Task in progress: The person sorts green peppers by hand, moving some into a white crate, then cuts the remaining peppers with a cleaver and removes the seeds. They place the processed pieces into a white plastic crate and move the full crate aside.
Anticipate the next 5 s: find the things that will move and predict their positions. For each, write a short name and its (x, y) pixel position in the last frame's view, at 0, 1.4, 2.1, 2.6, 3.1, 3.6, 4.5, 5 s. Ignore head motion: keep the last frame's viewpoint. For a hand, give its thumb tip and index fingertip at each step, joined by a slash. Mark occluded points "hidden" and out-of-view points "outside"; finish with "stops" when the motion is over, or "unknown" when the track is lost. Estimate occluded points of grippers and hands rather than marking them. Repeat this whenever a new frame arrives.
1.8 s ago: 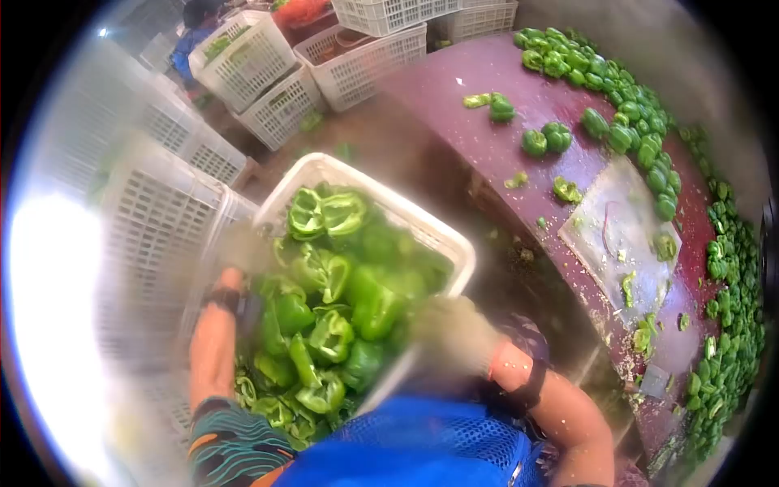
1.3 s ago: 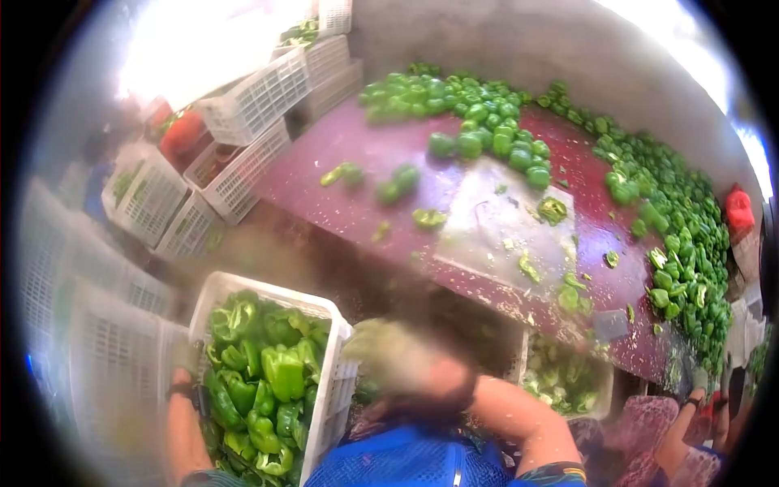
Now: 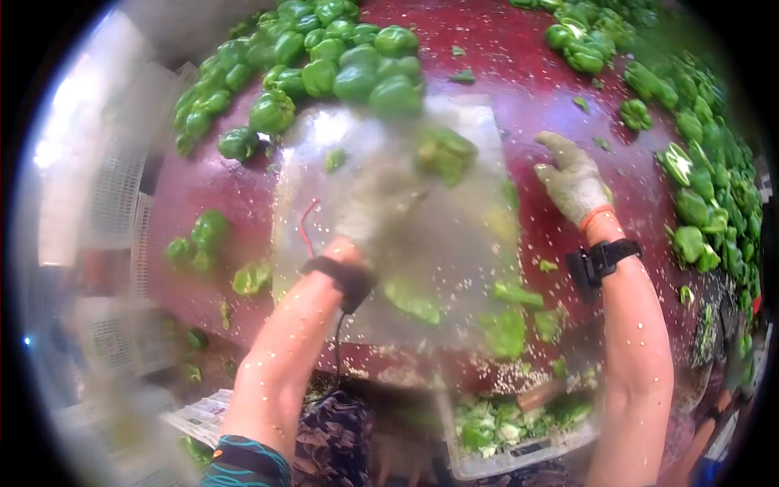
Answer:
round green bell pepper: hidden hidden hidden hidden (296, 47) (351, 100) (367, 108) (367, 108)
dark green bell pepper: hidden (416, 54) (483, 129) stops
large green bell pepper: hidden hidden (338, 10) (338, 69) (396, 110) stops
small light green bell pepper: hidden hidden hidden hidden (283, 35) (313, 97) (352, 127) (352, 127)
left hand: (424, 187)/(411, 152) (406, 46)/(397, 46) (346, 28)/(341, 9) (351, 61)/(342, 58) (326, 73)/(319, 48) (317, 103)/(318, 93) (301, 164)/(293, 151) (230, 206)/(222, 192)
right hand: (540, 168)/(541, 139) (500, 107)/(511, 78) (501, 109)/(512, 80) (501, 108)/(512, 81) (503, 109)/(512, 80) stops

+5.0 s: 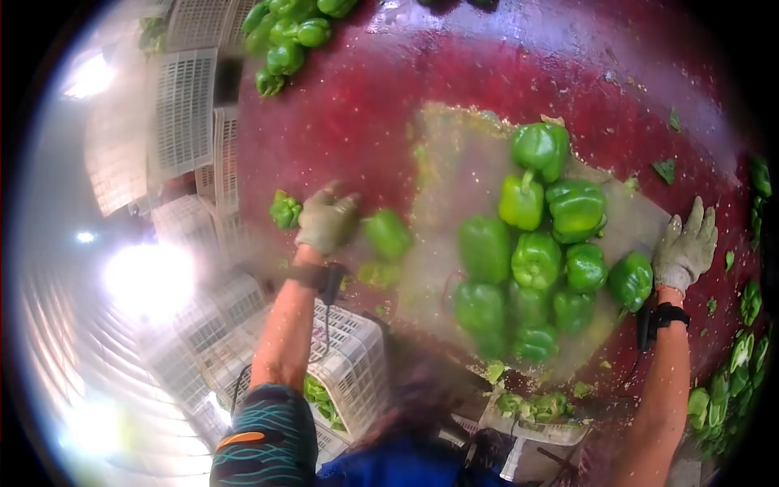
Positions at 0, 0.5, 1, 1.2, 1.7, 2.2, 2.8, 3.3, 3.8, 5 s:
large green bell pepper: outside outside outside outside outside (486, 152) (484, 173) (484, 173) (484, 173) hidden
dark green bell pepper: hidden hidden hidden hidden hidden outside outside (451, 88) (455, 182) hidden
left hand: (355, 203)/(341, 180) (451, 274)/(442, 247) (342, 113)/(326, 81) outside outside (489, 175)/(483, 126) outside (455, 103)/(443, 66) (453, 193)/(449, 145) (624, 262)/(633, 223)
right hand: (681, 217)/(700, 194) (683, 215)/(700, 193) (678, 224)/(702, 201) (675, 226)/(702, 202) (672, 227)/(701, 201) (675, 221)/(701, 198) (672, 229)/(701, 202) (675, 222)/(702, 199) (674, 218)/(699, 197) (636, 298)/(640, 282)

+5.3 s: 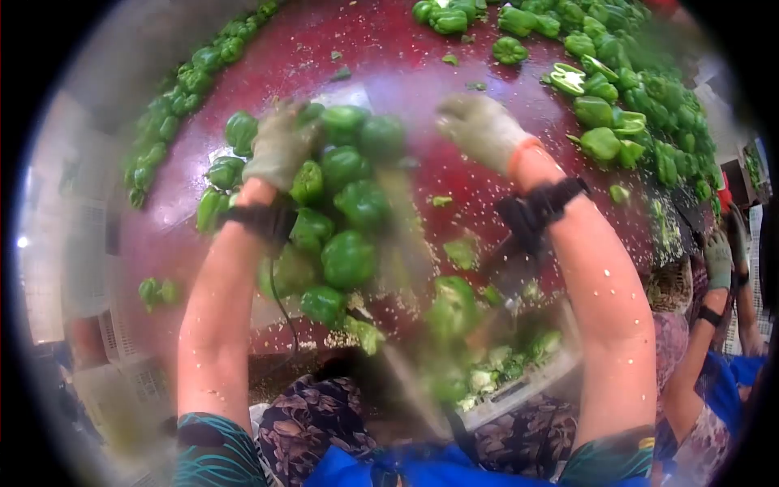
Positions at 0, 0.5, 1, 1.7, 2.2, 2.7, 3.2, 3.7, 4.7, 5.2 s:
steel cleaver: (502, 258) (517, 262) (523, 260) (495, 211) (382, 147) (421, 167) (450, 168) (388, 47) (406, 118) (411, 110)
left hand: (319, 125)/(307, 102) (357, 416)/(374, 388) (427, 361)/(436, 316) (350, 257)/(344, 231) (340, 274)/(333, 250) (318, 174)/(305, 145) (361, 130)/(362, 111) (351, 126)/(351, 107) (345, 168)/(340, 149) (327, 160)/(327, 146)
right hand: (441, 128)/(441, 117) (494, 323)/(498, 309) (500, 303)/(501, 299) (512, 287)/(525, 220) (392, 182)/(405, 143) (441, 220)/(445, 171) (467, 238)/(476, 182) (403, 130)/(412, 78) (409, 158)/(423, 132) (429, 176)/(438, 121)

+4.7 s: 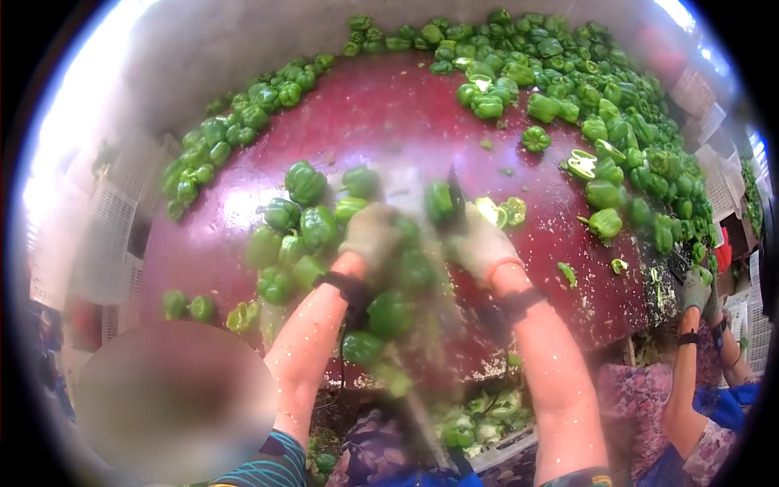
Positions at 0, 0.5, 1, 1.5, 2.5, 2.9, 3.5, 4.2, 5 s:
steel cleaver: (456, 201) (462, 195) (481, 206) (519, 213) (407, 211) (410, 208) (440, 230) (465, 296) (445, 313)
left hand: (400, 235)/(396, 217) (381, 225)/(381, 212) (450, 245)/(451, 224) (417, 233)/(416, 214) (398, 223)/(395, 206) (412, 219)/(405, 200) (405, 274)/(394, 256) (394, 338)/(390, 309) (437, 332)/(414, 310)
right hand: (456, 235)/(467, 214) (471, 251)/(481, 207) (484, 262)/(502, 215) (520, 274)/(544, 226) (433, 249)/(429, 209) (436, 247)/(432, 213) (468, 309)/(473, 251) (478, 348)/(484, 331) (463, 358)/(467, 346)

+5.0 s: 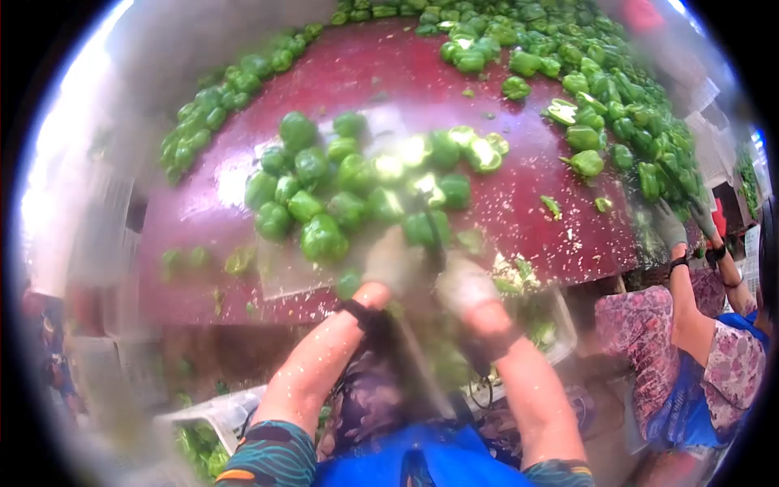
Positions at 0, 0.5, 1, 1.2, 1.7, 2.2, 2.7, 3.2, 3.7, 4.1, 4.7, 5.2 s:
steel cleaver: (432, 231) (460, 218) (457, 227) (430, 235) (458, 234) (414, 262) (372, 193) (396, 221) (341, 245) (395, 236) (410, 229) (382, 247)
left hand: (426, 247)/(403, 231) (367, 280)/(356, 263) (405, 239)/(394, 228) (407, 240)/(397, 227) (385, 228)/(378, 210) (345, 218)/(347, 199) (311, 229)/(304, 215) (318, 248)/(312, 232) (321, 249)/(314, 233) (364, 235)/(356, 221) (365, 172)/(356, 159) (340, 211)/(335, 191)
right hand: (452, 275)/(456, 265) (473, 267)/(475, 266) (469, 296)/(483, 283) (451, 299)/(460, 284) (469, 284)/(477, 273) (432, 304)/(446, 294) (397, 253)/(405, 242) (416, 260)/(425, 251) (364, 279)/(368, 270) (421, 275)/(427, 266) (427, 285)/(436, 273) (410, 294)/(418, 280)

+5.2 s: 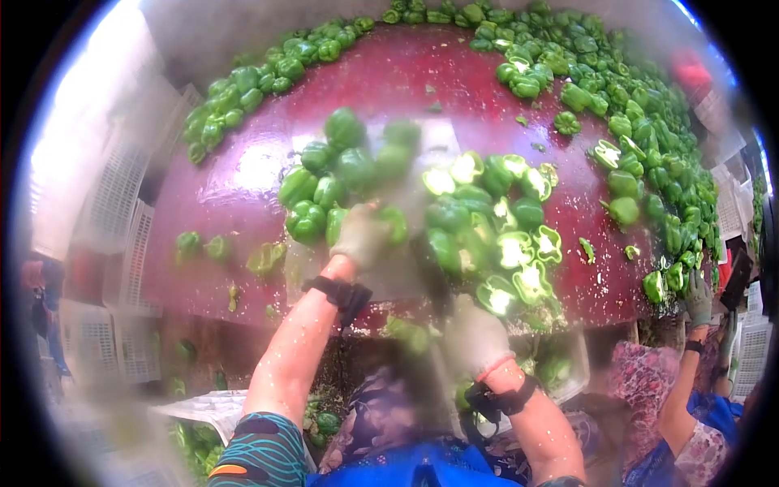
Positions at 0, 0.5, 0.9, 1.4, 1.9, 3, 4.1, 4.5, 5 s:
steel cleaver: (431, 274) (395, 233) (430, 229) (457, 229) (446, 261) (370, 278) (388, 257) (367, 246) (371, 243)
left hand: (385, 226)/(381, 203) (382, 228)/(375, 211) (377, 222)/(381, 208) (414, 167)/(410, 151) (341, 257)/(337, 227) (360, 274)/(354, 262) (347, 235)/(344, 223) (346, 252)/(343, 235) (346, 252)/(341, 235)
right hand: (454, 327)/(462, 313) (410, 271)/(411, 261) (435, 279)/(443, 264) (463, 289)/(470, 282) (463, 317)/(470, 308) (402, 322)/(408, 311) (408, 315)/(416, 301) (386, 298)/(390, 289) (383, 290)/(386, 288)

